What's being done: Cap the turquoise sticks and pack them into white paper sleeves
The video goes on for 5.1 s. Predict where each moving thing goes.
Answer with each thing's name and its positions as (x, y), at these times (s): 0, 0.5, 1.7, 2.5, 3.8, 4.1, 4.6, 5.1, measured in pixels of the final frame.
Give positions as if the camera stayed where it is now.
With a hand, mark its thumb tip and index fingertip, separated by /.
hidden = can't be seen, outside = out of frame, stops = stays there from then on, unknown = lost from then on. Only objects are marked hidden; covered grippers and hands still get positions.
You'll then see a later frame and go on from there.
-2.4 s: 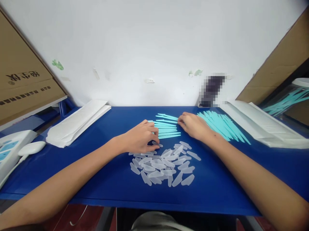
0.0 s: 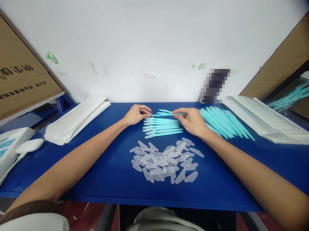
turquoise stick: (167, 114) (167, 114) (170, 117) (172, 111) (160, 114) (161, 113) (161, 113) (163, 115)
translucent plastic cap: hidden hidden (154, 116) (149, 111) stops
left hand: (152, 117)/(152, 113) (152, 113)/(152, 112) (158, 120)/(155, 119) (148, 112)/(149, 111) (150, 114)/(151, 115) (149, 113)/(151, 114) (149, 114)/(150, 114) (151, 111)/(151, 113)
right hand: (174, 115)/(171, 115) (176, 116)/(170, 117) (183, 118)/(183, 120) (182, 111)/(183, 112) (171, 114)/(167, 114) (174, 114)/(173, 109) (173, 112)/(171, 113) (180, 114)/(180, 115)

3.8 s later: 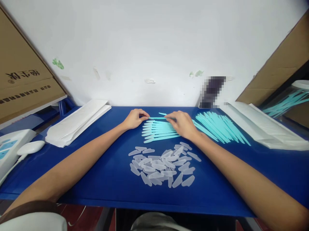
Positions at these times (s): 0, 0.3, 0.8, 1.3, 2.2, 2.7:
turquoise stick: (164, 114) (164, 114) (164, 114) (171, 117) (175, 106) (174, 107)
translucent plastic cap: hidden hidden (150, 151) (150, 151) (148, 147) (151, 114)
left hand: (150, 118)/(151, 119) (149, 117)/(151, 119) (149, 118)/(150, 119) (151, 115)/(151, 117) (148, 150)/(145, 147) (150, 116)/(149, 116)
right hand: (171, 119)/(166, 118) (173, 118)/(172, 114) (172, 116)/(170, 118) (179, 119)/(179, 120) (183, 112)/(181, 113) (180, 114)/(176, 115)

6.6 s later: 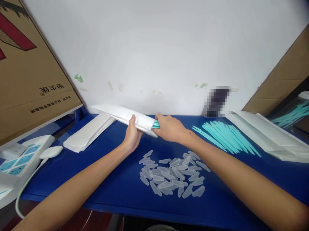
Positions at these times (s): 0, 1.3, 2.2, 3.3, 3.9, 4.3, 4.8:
white paper sleeve: (127, 117) hidden (276, 132) (276, 132) (265, 128) (264, 129) (265, 131)
pile of translucent plastic caps: (173, 175) (173, 175) (171, 165) stops
left hand: (134, 114)/(143, 115) (150, 121)/(157, 132) (204, 219)/(220, 195) (158, 174)/(173, 170) (155, 160)/(165, 159) (152, 152)/(160, 152) (147, 130)/(148, 135)

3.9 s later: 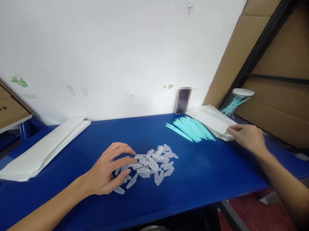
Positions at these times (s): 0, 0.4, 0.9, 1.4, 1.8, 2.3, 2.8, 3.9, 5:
bunch of uncapped turquoise sticks: hidden hidden (178, 132) (178, 132) (176, 134) (176, 131) (163, 130) (143, 135) (147, 136)
left hand: (127, 167)/(137, 164) (124, 159)/(133, 158) (120, 137)/(123, 141) (120, 136)/(122, 142) (119, 130)/(122, 136) (122, 131)/(123, 137) (122, 132)/(124, 138) (136, 143)/(140, 139) (136, 141)/(139, 133)
right hand: (229, 128)/(230, 130) (229, 130)/(230, 132) (194, 125)/(202, 131) (184, 118)/(193, 124) (174, 122)/(177, 125) (177, 137)/(184, 135) (168, 134)/(171, 133) (148, 138)/(153, 140) (154, 131)/(152, 133)

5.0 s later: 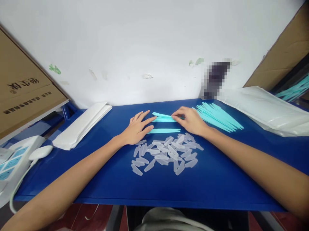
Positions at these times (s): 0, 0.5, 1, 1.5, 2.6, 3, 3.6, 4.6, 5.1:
left hand: (154, 126)/(157, 118) (153, 127)/(157, 122) (151, 126)/(155, 123) (147, 120)/(153, 118) (150, 124)/(154, 120) (148, 124)/(153, 121) (146, 124)/(151, 117) stops
right hand: (173, 116)/(171, 119) (172, 119)/(172, 120) (172, 119)/(171, 123) (172, 121)/(168, 122) (176, 116)/(170, 117) (176, 117)/(169, 117) (188, 112)/(191, 112) (179, 104)/(183, 108) (196, 114)/(199, 115)

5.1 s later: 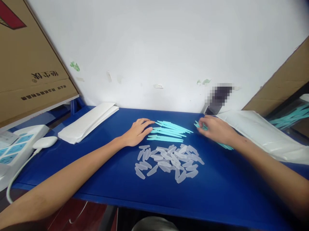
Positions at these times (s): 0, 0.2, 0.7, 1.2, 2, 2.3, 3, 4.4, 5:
translucent plastic cap: hidden (144, 147) (144, 147) (145, 147) (146, 140) (147, 140) (147, 140) stops
translucent plastic cap: hidden hidden hidden hidden hidden hidden hidden (142, 141) (143, 134)
left hand: (152, 128)/(155, 123) (151, 127)/(154, 125) (152, 136)/(150, 139) (145, 147)/(139, 144) (146, 142)/(141, 143) (147, 142)/(143, 143) (148, 143)/(143, 144) (143, 142)/(141, 141) (141, 134)/(143, 136)
right hand: (198, 128)/(201, 129) (185, 122)/(189, 126) (180, 127)/(184, 128) (173, 138)/(174, 138) (175, 139)/(176, 143) (176, 138)/(177, 143) (176, 138)/(177, 143) (179, 141)/(183, 146) (181, 140)/(184, 144)

